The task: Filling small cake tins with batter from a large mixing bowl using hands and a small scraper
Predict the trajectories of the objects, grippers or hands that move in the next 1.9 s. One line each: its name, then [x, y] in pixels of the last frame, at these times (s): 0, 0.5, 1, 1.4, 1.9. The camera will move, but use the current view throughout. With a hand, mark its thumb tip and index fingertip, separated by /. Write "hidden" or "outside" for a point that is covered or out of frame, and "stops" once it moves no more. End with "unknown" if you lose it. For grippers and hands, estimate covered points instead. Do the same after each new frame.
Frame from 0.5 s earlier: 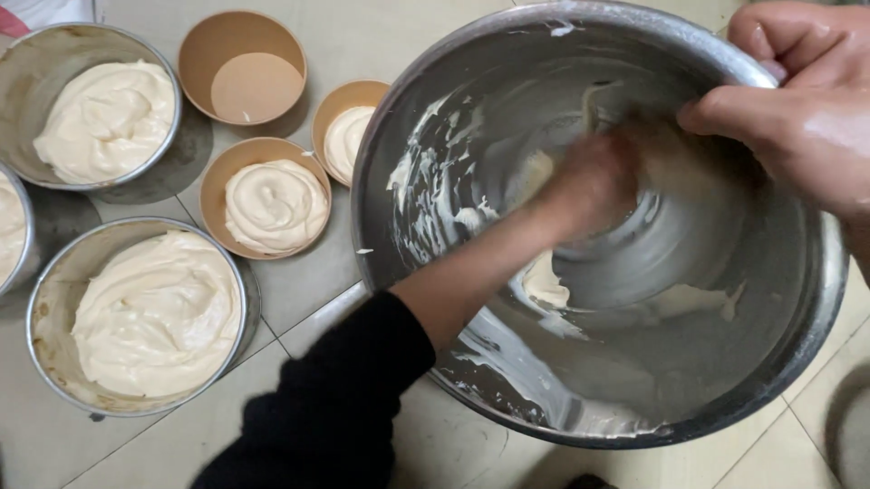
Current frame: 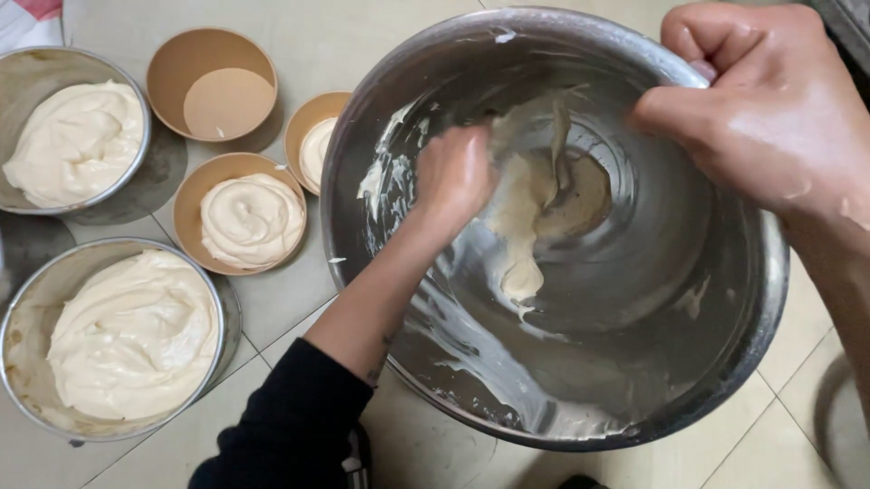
large steel mixing bowl: [555, 228] [551, 246] stops
small scraper: [506, 129] [535, 230] [547, 187] [560, 150] [585, 192]
left hand: [463, 162]/[477, 152] [524, 228]/[518, 227] [542, 171]/[543, 166] [539, 165]/[547, 130] [584, 200]/[594, 172]
right hand: [649, 115]/[716, 117] [639, 127]/[695, 143] [631, 133]/[686, 147] [635, 135]/[689, 151] [634, 136]/[694, 150]

